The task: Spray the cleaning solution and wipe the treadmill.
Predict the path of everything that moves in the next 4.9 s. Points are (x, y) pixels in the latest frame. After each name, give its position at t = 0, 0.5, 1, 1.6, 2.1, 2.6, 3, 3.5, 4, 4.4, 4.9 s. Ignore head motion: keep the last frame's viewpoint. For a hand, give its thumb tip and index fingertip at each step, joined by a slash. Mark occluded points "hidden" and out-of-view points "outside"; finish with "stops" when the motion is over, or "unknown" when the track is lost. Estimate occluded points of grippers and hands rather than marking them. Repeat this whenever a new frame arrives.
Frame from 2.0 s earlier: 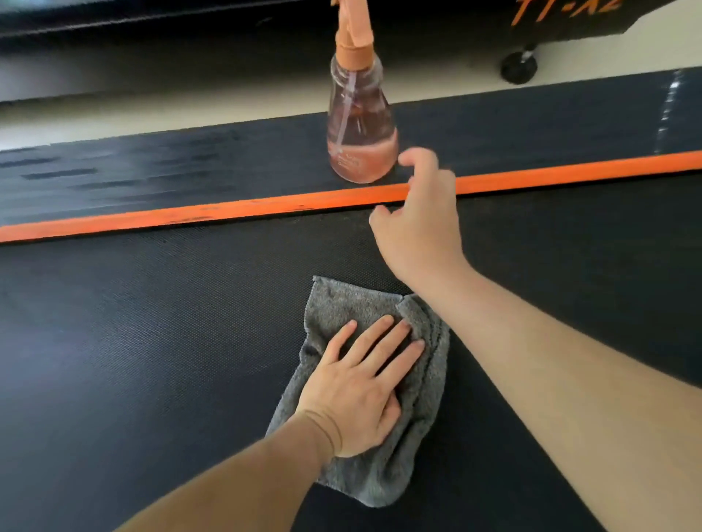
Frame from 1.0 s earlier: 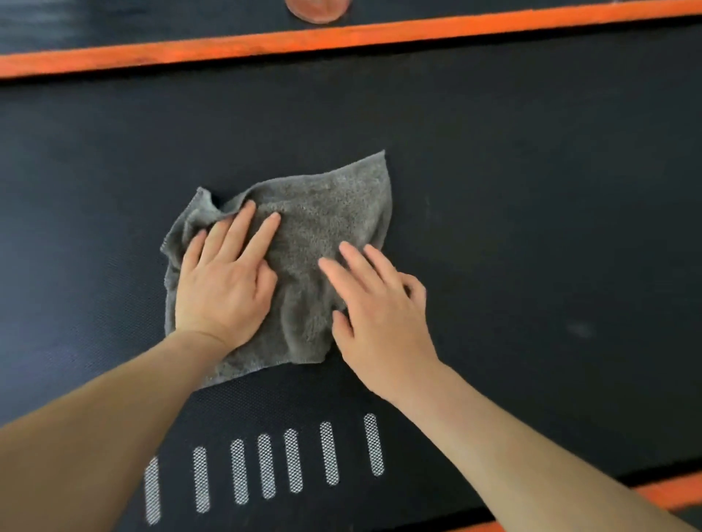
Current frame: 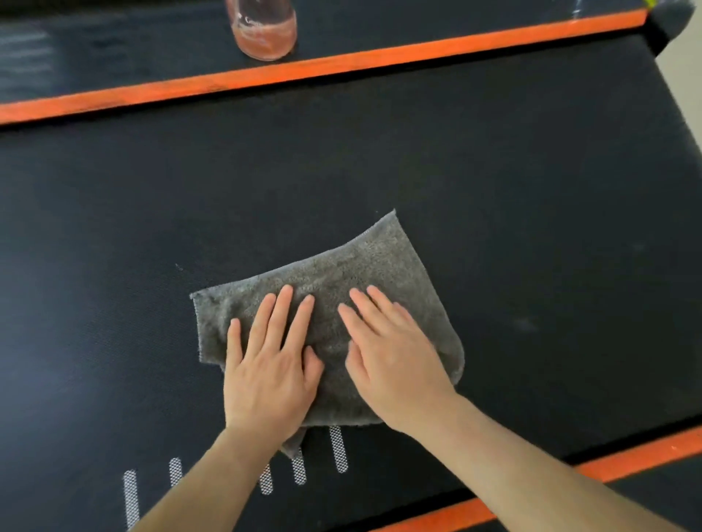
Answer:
gray cleaning cloth: (327, 335) (404, 231) (284, 183) (354, 149) (430, 134) (430, 135) (476, 121) (592, 98) (632, 149) (696, 305) (680, 242)
left hand: (311, 350)/(307, 304) (398, 223)/(373, 184) (280, 169)/(252, 138) (355, 122)/(323, 91) (457, 111)/(427, 78) (455, 111)/(427, 77) (502, 96)/(474, 61) (637, 75)/(613, 40) (680, 140)/(680, 105) outside outside
right hand: (363, 345)/(354, 313) (428, 216)/(418, 179) (300, 153)/(298, 116) (390, 106)/(377, 75) (483, 104)/(459, 85) (481, 99)/(456, 83) (515, 76)/(494, 59) (634, 67)/(625, 37) (680, 142)/(680, 116) outside outside

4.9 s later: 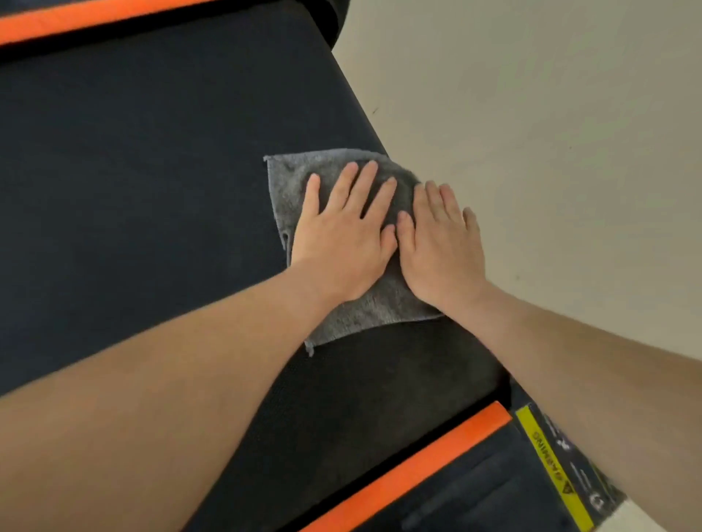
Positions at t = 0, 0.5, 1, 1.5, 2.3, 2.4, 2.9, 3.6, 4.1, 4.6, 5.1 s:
gray cleaning cloth: (362, 243) (404, 331) (231, 378) (20, 441) (416, 328) (407, 335) (288, 398) (45, 531) outside outside outside
left hand: (390, 222)/(382, 177) (426, 356)/(424, 304) (209, 415)/(209, 354) (20, 495)/outside (440, 344)/(443, 299) (421, 358)/(424, 310) (218, 443)/(218, 382) outside outside outside outside
right hand: (405, 213)/(421, 186) (441, 331)/(475, 296) (223, 409)/(260, 344) (43, 493)/(56, 403) (460, 332)/(494, 310) (446, 351)/(493, 311) (313, 397)/(336, 327) outside/(17, 480) outside outside outside

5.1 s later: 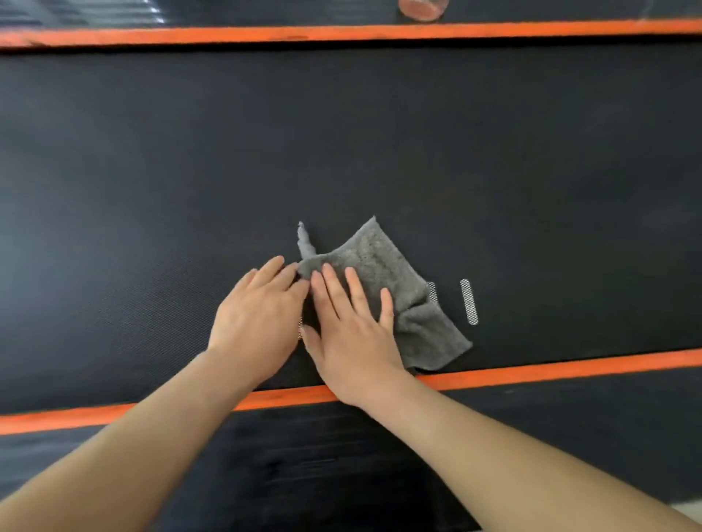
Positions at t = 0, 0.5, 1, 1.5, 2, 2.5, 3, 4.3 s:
gray cleaning cloth: (373, 298) (439, 285) (433, 300) (401, 273) (364, 249) (368, 345) (299, 331) (243, 328)
left hand: (291, 317)/(300, 288) (439, 298)/(427, 266) (418, 335)/(405, 349) (346, 260)/(364, 235) (272, 245)/(251, 215) (325, 330)/(327, 317) (258, 360)/(271, 295) (313, 347)/(304, 287)
right hand: (304, 322)/(317, 271) (438, 247)/(429, 243) (436, 329)/(456, 314) (417, 242)/(412, 233) (420, 202)/(467, 64) (410, 312)/(408, 255) (261, 357)/(274, 289) (321, 310)/(335, 323)

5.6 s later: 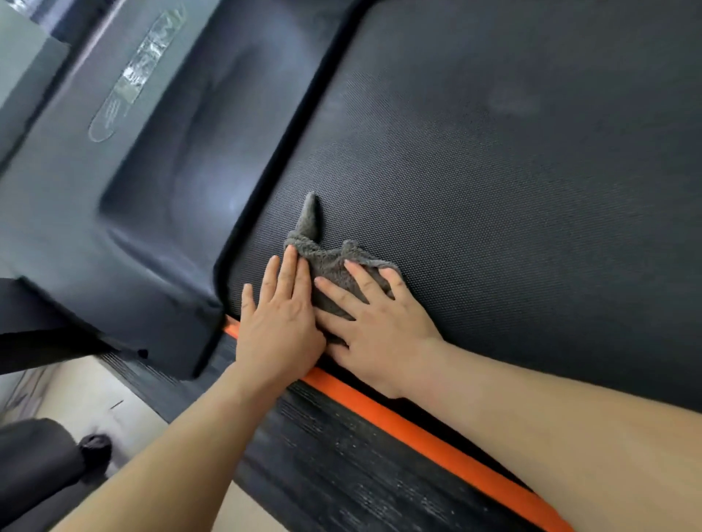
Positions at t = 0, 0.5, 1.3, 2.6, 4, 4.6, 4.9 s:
gray cleaning cloth: (327, 287) (533, 295) outside hidden hidden hidden hidden
left hand: (307, 318)/(296, 250) (625, 340)/(587, 257) unknown
right hand: (323, 337)/(301, 294) (656, 365)/(598, 292) unknown

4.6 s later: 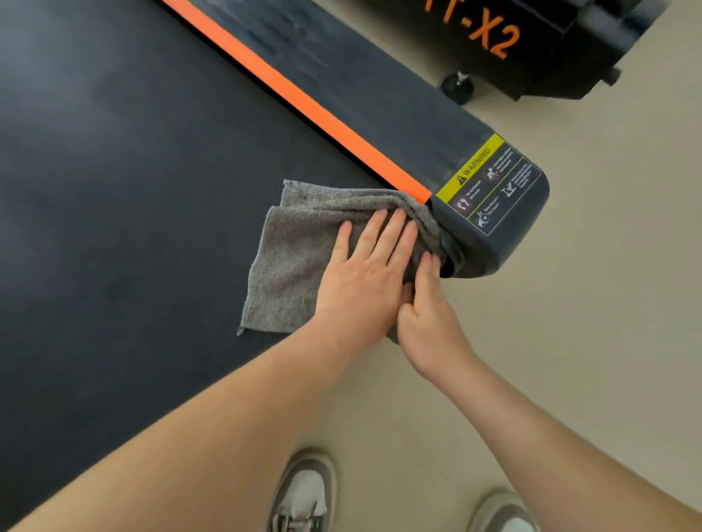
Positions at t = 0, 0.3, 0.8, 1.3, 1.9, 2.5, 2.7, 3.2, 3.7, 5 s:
gray cleaning cloth: (346, 258) (292, 283) (309, 268) (163, 193) (170, 193) (140, 159) (154, 127) (155, 118) (154, 176) (129, 276)
pink spray bottle: outside outside outside outside outside outside outside outside (197, 88) (304, 284)
left hand: (405, 276)/(399, 227) (301, 306)/(284, 256) (365, 274)/(353, 238) (178, 184)/(154, 152) (180, 187)/(157, 160) (177, 126)/(150, 112) (165, 78)/(132, 72) (168, 78)/(137, 75) (164, 191)/(139, 172) (142, 265)/(106, 231)
right hand: (408, 291)/(427, 248) (312, 326)/(313, 268) (386, 306)/(391, 271) (189, 204)/(188, 146) (195, 202)/(194, 157) (144, 70)/(141, 71) outside outside (81, 42)/(137, 76) (256, 161)/(244, 216)

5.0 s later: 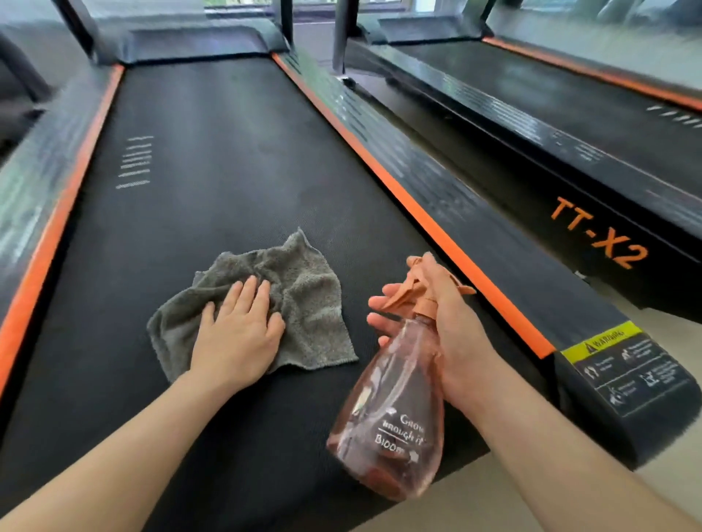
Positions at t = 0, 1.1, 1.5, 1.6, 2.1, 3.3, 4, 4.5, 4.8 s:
gray cleaning cloth: (258, 313) (371, 292) (358, 250) (390, 275) (250, 349) (209, 388) (133, 456) (384, 362) (355, 314)
pink spray bottle: (404, 378) (436, 390) (440, 399) (446, 398) (436, 406) (406, 437) (380, 445) (455, 413) (457, 418)
left hand: (273, 308)/(263, 274) (412, 319)/(429, 289) (400, 257)/(391, 231) (440, 299)/(440, 265) (289, 363)/(284, 320) (257, 372)/(229, 333) (128, 473)/(79, 438) (437, 374)/(443, 330) (385, 309)/(365, 278)
right hand: (415, 257)/(383, 294) (463, 274)/(427, 292) (492, 281)/(446, 314) (502, 274)/(451, 306) (472, 306)/(441, 352) (394, 351)/(364, 383) (354, 363)/(327, 396) (523, 328)/(498, 369) (533, 326)/(511, 372)

